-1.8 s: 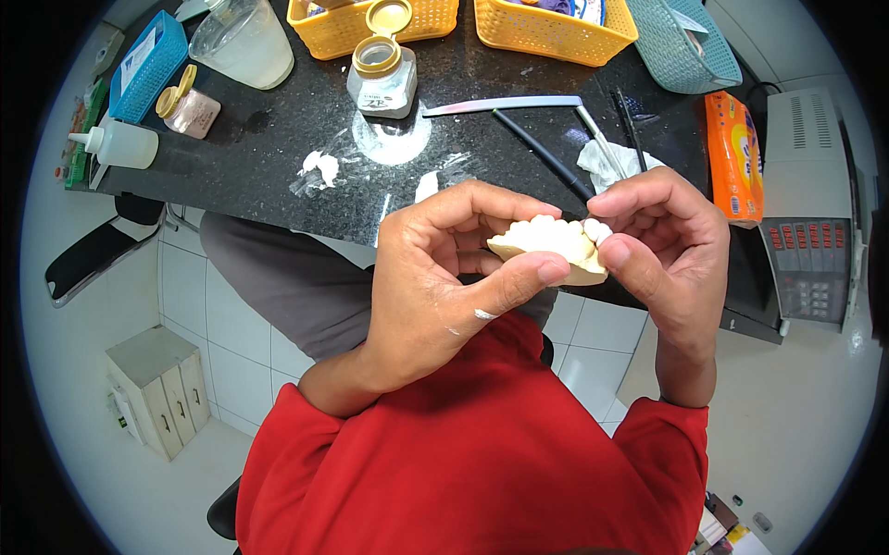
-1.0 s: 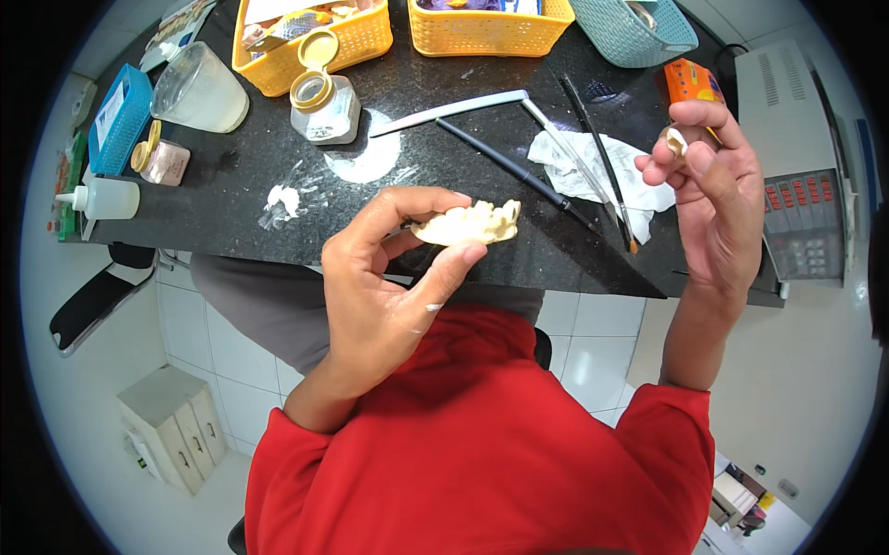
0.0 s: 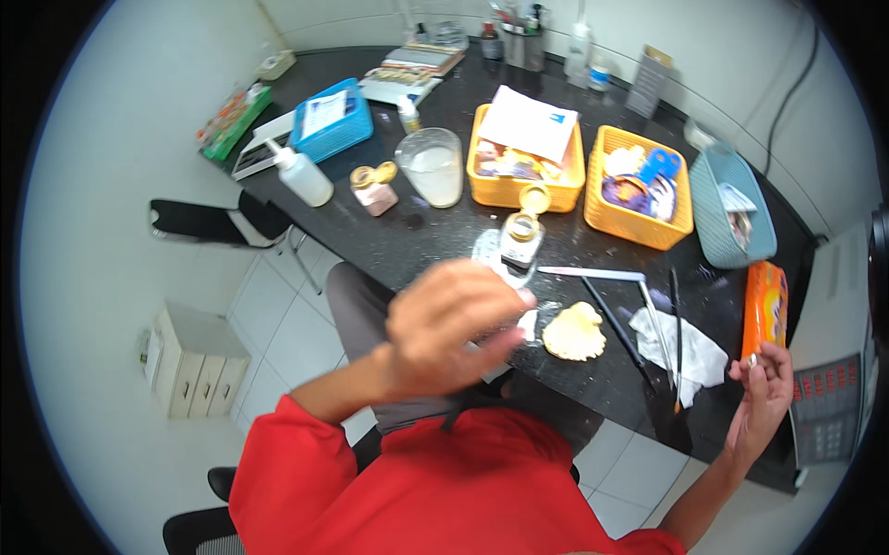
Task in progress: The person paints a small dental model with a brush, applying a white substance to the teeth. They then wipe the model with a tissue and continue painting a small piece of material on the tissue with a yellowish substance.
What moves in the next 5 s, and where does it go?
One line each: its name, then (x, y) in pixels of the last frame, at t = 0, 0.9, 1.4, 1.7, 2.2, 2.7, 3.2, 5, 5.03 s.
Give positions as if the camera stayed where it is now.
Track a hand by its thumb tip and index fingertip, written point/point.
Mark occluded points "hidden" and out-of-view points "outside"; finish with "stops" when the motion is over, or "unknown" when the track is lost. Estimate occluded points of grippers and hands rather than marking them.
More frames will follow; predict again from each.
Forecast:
small white dental crown: (751, 361) (719, 333) (713, 374) (710, 410) (715, 429) (716, 429) (718, 432) hidden hidden
left hand: (519, 321)/(517, 296) (220, 119)/(219, 110) (487, 102)/(526, 78) (767, 303)/(775, 309) (757, 316)/(769, 315) (759, 312)/(762, 310) (767, 316)/(771, 316) (749, 132)/(723, 104) (741, 127)/(712, 99)
right hand: (754, 366)/(764, 345) (720, 340)/(733, 319) (710, 378)/(728, 361) (705, 416)/(726, 401) (707, 437)/(726, 424) (709, 436)/(727, 424) (710, 440)/(729, 426) (708, 367)/(723, 348) (707, 365)/(721, 346)

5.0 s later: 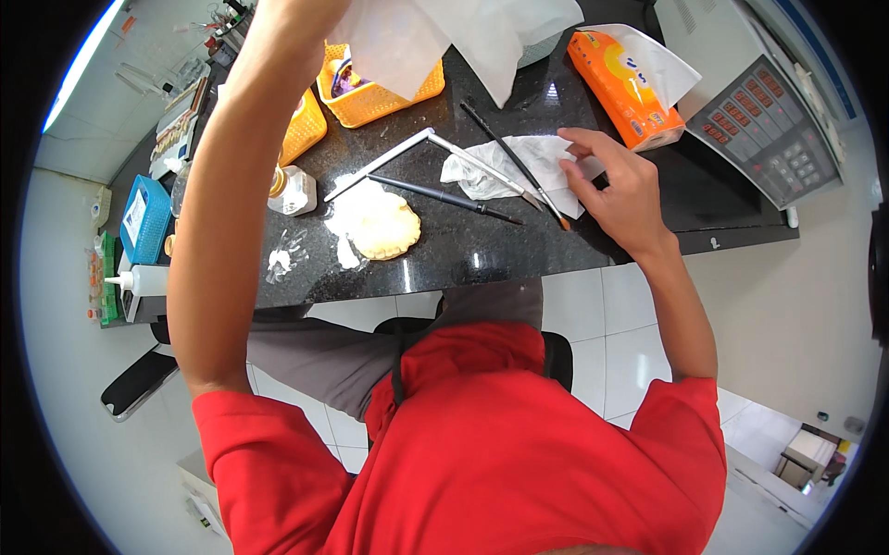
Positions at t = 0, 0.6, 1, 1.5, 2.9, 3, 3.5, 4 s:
white tissue: (396, 42) (374, 121) (383, 101) (503, 8) (516, 304) (516, 298) (469, 264) (436, 310)
white tissue: (503, 37) (477, 146) (536, 130) (662, 53) (615, 100) stops
left hand: outside (364, 42)/(397, 44) (381, 17)/(396, 30) outside (326, 263)/(380, 251) (328, 264)/(370, 270) (286, 234)/(310, 200) (227, 272)/(299, 231)
right hand: (573, 165)/(573, 137) (539, 123)/(568, 33) (529, 80)/(519, 66) (690, 35)/(699, 31) (688, 192)/(657, 146) (677, 201)/(650, 165) (655, 225)/(630, 199) (622, 232)/(615, 162)

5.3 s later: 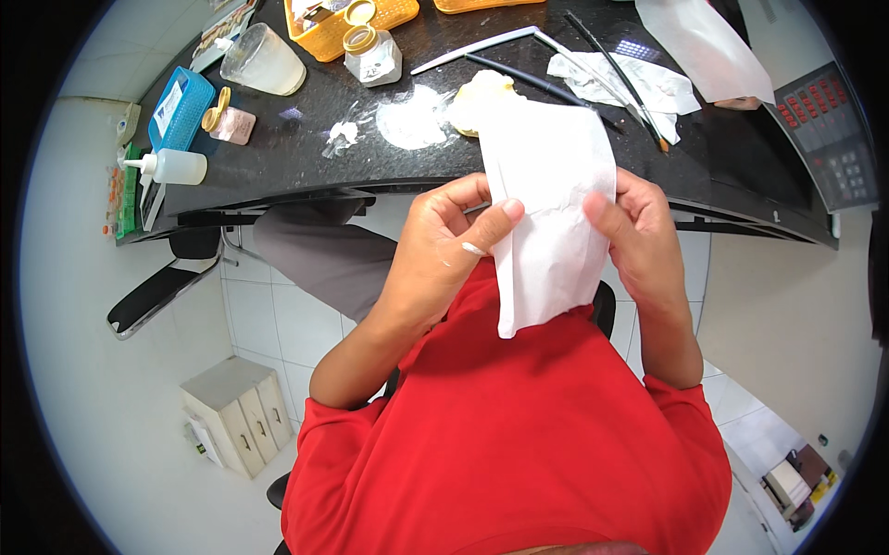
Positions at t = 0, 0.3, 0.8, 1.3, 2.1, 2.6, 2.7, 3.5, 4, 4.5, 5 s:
small white dental crown: hidden hidden hidden hidden hidden hidden hidden (668, 88) (622, 116) (550, 161) (441, 181)
white tissue: (550, 208) (553, 211) (566, 296) (555, 239) (594, 178) (606, 200) (604, 203) (604, 185) (593, 143) (553, 153) (447, 175)
left hand: (519, 201)/(527, 193) (520, 223)/(531, 211) (484, 280)/(526, 281) (533, 232)/(510, 157) (562, 187)/(575, 198) (554, 187)/(585, 204) (572, 208)/(579, 200) (587, 191)/(592, 176) (583, 160)/(595, 140) (540, 172)/(551, 144) (427, 189)/(454, 164)
right hand: (582, 197)/(564, 178) (577, 218)/(566, 198) (606, 269)/(592, 263) (586, 244)/(578, 218) (630, 195)/(612, 175) (694, 117)/(690, 83) (683, 102)/(687, 69) (675, 97)/(677, 63) (604, 160)/(603, 104) (624, 70)/(619, 46) (597, 76)/(588, 50)

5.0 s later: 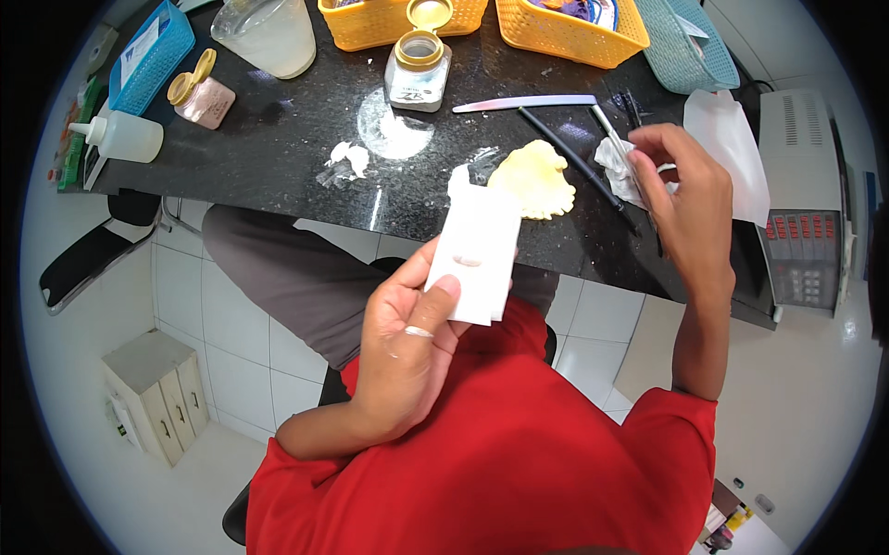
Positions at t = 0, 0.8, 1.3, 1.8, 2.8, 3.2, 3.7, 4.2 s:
small white dental crown: (467, 258) (393, 227) (383, 222) (425, 218) (454, 231) (455, 237) (452, 242) (448, 250)
white tissue: (475, 253) (400, 222) (393, 216) (434, 213) (452, 223) (447, 233) (435, 231) (439, 229)
dark blue paintbrush: (576, 164) hidden (653, 87) (690, 236) (527, 228) (528, 241) (529, 256) (516, 264)
left hand: (458, 273)/(477, 233) (374, 244)/(406, 202) (362, 239)/(400, 195) (407, 228)/(434, 188) (437, 263)/(456, 204) (432, 265)/(458, 217) (419, 258)/(438, 204) (422, 261)/(437, 208)
right hand: (638, 175)/(642, 147) outside unknown

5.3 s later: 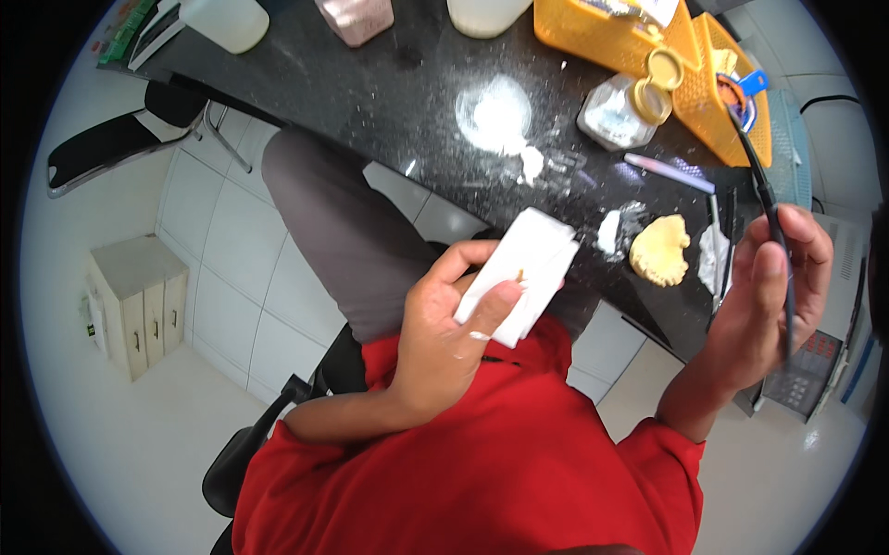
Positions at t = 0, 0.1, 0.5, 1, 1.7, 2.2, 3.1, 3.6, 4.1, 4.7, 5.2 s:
small white dental crown: (521, 276) (508, 271) (441, 241) (465, 235) (505, 251) hidden hidden hidden hidden hidden hidden
white tissue: (520, 273) (509, 270) (443, 242) (458, 227) (497, 240) (478, 243) (479, 271) (472, 248) (479, 238) (471, 234) (479, 237)
dark blue paintbrush: (774, 229) (806, 212) outside (789, 192) (775, 358) (646, 272) (615, 258) (619, 262) (645, 257) (575, 306) (528, 327)
left hand: (517, 285)/(511, 257) (505, 280)/(502, 256) (430, 244)/(442, 227) (464, 243)/(473, 212) (512, 270)/(499, 226) (492, 265)/(477, 198) (482, 292)/(471, 222) (463, 265)/(447, 184) (466, 253)/(452, 174) (466, 262)/(448, 165) (462, 257)/(444, 164)
right hand: (774, 245)/(786, 204) (802, 205)/(803, 169) outside (863, 284)/(860, 258) (777, 340)/(778, 327) (624, 295)/(650, 238) (583, 243)/(606, 223) (592, 244)/(615, 228) (640, 283)/(662, 238) (553, 322)/(565, 300) (548, 388)/(559, 347)

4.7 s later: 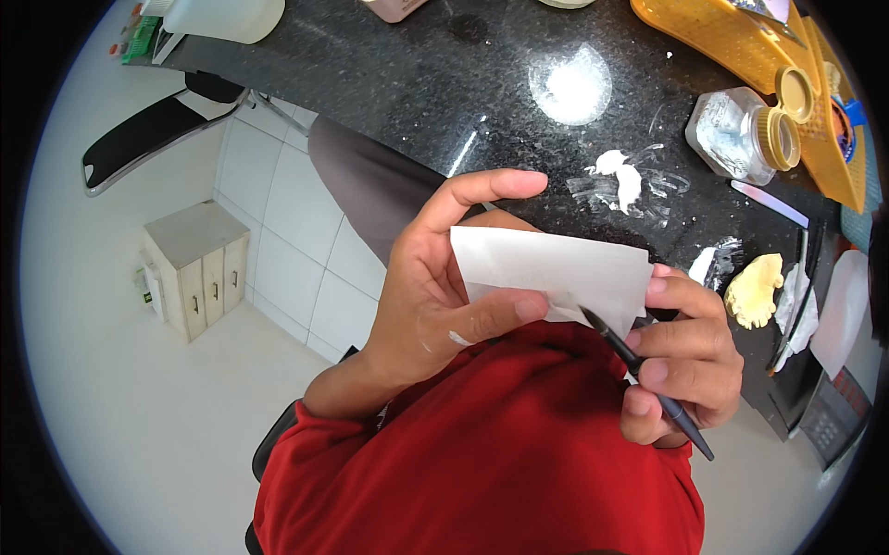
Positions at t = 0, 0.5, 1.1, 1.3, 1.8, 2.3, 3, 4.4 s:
small white dental crown: hidden hidden (556, 297) (561, 293) (575, 289) (578, 289) (575, 291) hidden
white tissue: (550, 275) (559, 279) (569, 274) (569, 267) (573, 260) (575, 261) (574, 262) (567, 273)
dark blue paintbrush: (649, 380) (594, 406) (650, 395) (654, 386) (658, 379) (657, 377) (654, 378) hidden
left hand: (541, 313)/(527, 177) (537, 311)/(522, 173) (548, 316)/(546, 175) (553, 312)/(543, 170) (563, 306)/(555, 175) (567, 303)/(561, 180) (560, 306)/(558, 184) (564, 303)/(554, 217)
right hand: (622, 393)/(640, 372) (597, 471)/(620, 434) (627, 397)/(655, 375) (631, 383)/(660, 363) (642, 362)/(660, 355) stops

